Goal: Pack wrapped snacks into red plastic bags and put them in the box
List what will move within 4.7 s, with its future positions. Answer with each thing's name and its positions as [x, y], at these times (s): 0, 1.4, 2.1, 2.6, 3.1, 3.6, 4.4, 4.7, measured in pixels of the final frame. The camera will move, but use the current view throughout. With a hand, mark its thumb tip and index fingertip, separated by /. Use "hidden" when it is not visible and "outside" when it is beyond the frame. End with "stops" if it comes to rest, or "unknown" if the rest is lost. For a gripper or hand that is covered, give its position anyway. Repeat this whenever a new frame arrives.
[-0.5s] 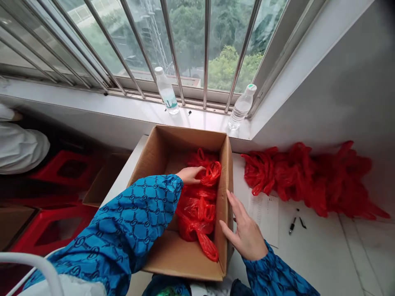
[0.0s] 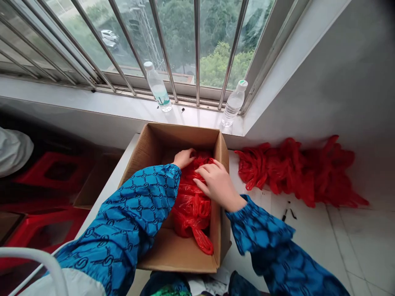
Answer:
left hand: [196, 158]/[194, 153] [185, 148]/[182, 143] [196, 163]/[195, 157] [200, 171]/[199, 166] [199, 169]/[198, 164] [188, 161]/[186, 157] [198, 162]/[197, 157] [207, 159]/[207, 153]
right hand: [196, 180]/[197, 175] [213, 154]/[209, 157] [247, 209]/[243, 208] [208, 170]/[206, 168] [205, 164]/[205, 168] [213, 167]/[211, 167] [254, 206]/[249, 203] [242, 207]/[237, 204]

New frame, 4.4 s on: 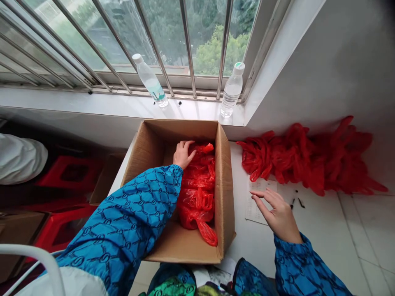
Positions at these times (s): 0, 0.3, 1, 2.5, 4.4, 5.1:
left hand: [198, 156]/[197, 151] [207, 152]/[207, 147] [202, 171]/[202, 167] unknown
right hand: [255, 198]/[251, 195] [243, 199]/[238, 197] [244, 205]/[239, 204] [250, 215]/[245, 213] [299, 240]/[290, 238] [278, 218]/[273, 217]

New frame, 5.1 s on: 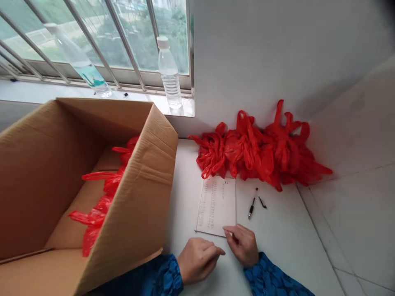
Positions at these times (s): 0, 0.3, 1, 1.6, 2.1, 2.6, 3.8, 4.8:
black and clear pen: [253, 204] [253, 204] [253, 204] [254, 203] [253, 214] [250, 217] [249, 217] [254, 221]
white notepad with handwriting: [217, 206] [217, 206] [217, 206] [222, 214] [221, 218] stops
left hand: [215, 256]/[224, 256] [219, 267]/[226, 268] [205, 233]/[209, 224] [216, 256]/[226, 238] [247, 286]/[249, 279] [240, 274]/[244, 278] stops
right hand: [228, 232]/[223, 231] [229, 247]/[226, 253] [245, 225]/[240, 225] [251, 209]/[252, 216] [236, 210]/[236, 213] [233, 211]/[234, 214] [233, 210]/[233, 214] [236, 211]/[237, 215]

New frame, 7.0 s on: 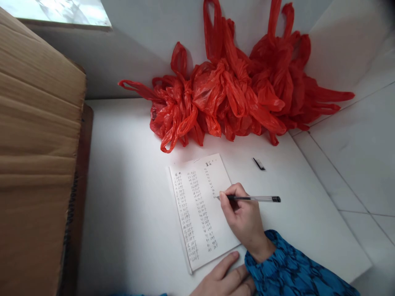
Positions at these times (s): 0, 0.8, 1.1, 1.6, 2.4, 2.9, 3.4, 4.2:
black and clear pen: [249, 198] [254, 209] stops
right hand: [222, 194]/[225, 202] [224, 202]/[228, 206] [223, 203]/[227, 207] [222, 202]/[226, 206] [224, 202]/[228, 207] stops

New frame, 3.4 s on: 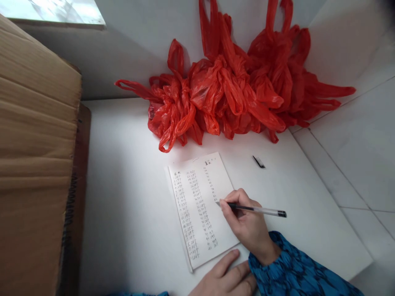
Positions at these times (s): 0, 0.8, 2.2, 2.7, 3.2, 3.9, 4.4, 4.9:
black and clear pen: [252, 209] [253, 209] [255, 213] [256, 213] [258, 212] [260, 220] stops
left hand: [252, 285]/[256, 278] [251, 285]/[255, 280] [257, 291]/[256, 281] [256, 290]/[256, 280] [256, 291]/[257, 282] [255, 289]/[256, 280] [257, 294]/[255, 281] [255, 292]/[254, 281]
right hand: [223, 202]/[227, 207] [224, 202]/[229, 207] [225, 206]/[230, 213] [226, 206]/[231, 211] [227, 205]/[232, 211] [227, 210]/[233, 217] stops

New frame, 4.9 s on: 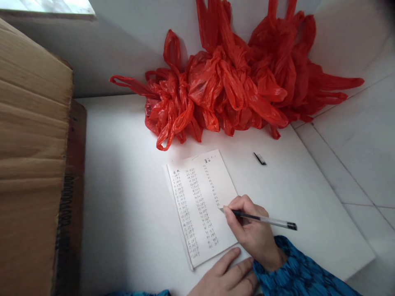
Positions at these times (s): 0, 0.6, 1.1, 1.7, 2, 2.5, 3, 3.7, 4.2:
right hand: [227, 208]/[233, 215] [228, 208]/[234, 215] [228, 207]/[235, 214] [228, 210]/[234, 218] [228, 211]/[234, 220] [228, 210]/[235, 218] [229, 210]/[237, 219] stops

